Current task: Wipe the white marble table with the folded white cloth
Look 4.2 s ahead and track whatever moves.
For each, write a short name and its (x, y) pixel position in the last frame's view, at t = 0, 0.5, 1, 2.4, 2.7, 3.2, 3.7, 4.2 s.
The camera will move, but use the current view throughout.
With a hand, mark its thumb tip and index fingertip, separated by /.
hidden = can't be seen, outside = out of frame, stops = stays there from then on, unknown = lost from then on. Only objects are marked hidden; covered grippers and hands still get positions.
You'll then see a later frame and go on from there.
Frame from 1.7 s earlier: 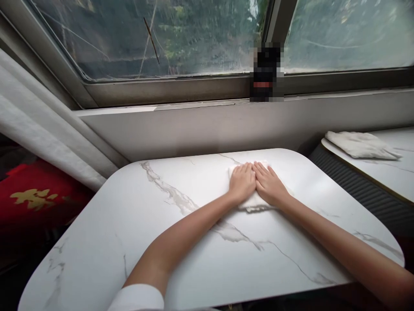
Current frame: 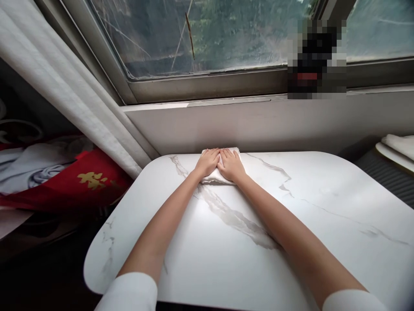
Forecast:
folded white cloth: (219, 168) (192, 255) (162, 186) (213, 167) (218, 168) (267, 261) (255, 169) (282, 206)
left hand: (218, 156)/(221, 151) (194, 227)/(202, 207) (161, 172)/(168, 165) (212, 156)/(214, 151) (215, 158)/(216, 151) (269, 236)/(265, 209) (253, 158)/(253, 152) (281, 189)/(274, 176)
right hand: (218, 161)/(221, 151) (190, 247)/(194, 210) (157, 180)/(165, 166) (214, 159)/(215, 150) (219, 162)/(219, 152) (270, 245)/(266, 215) (259, 161)/(253, 152) (284, 197)/(275, 180)

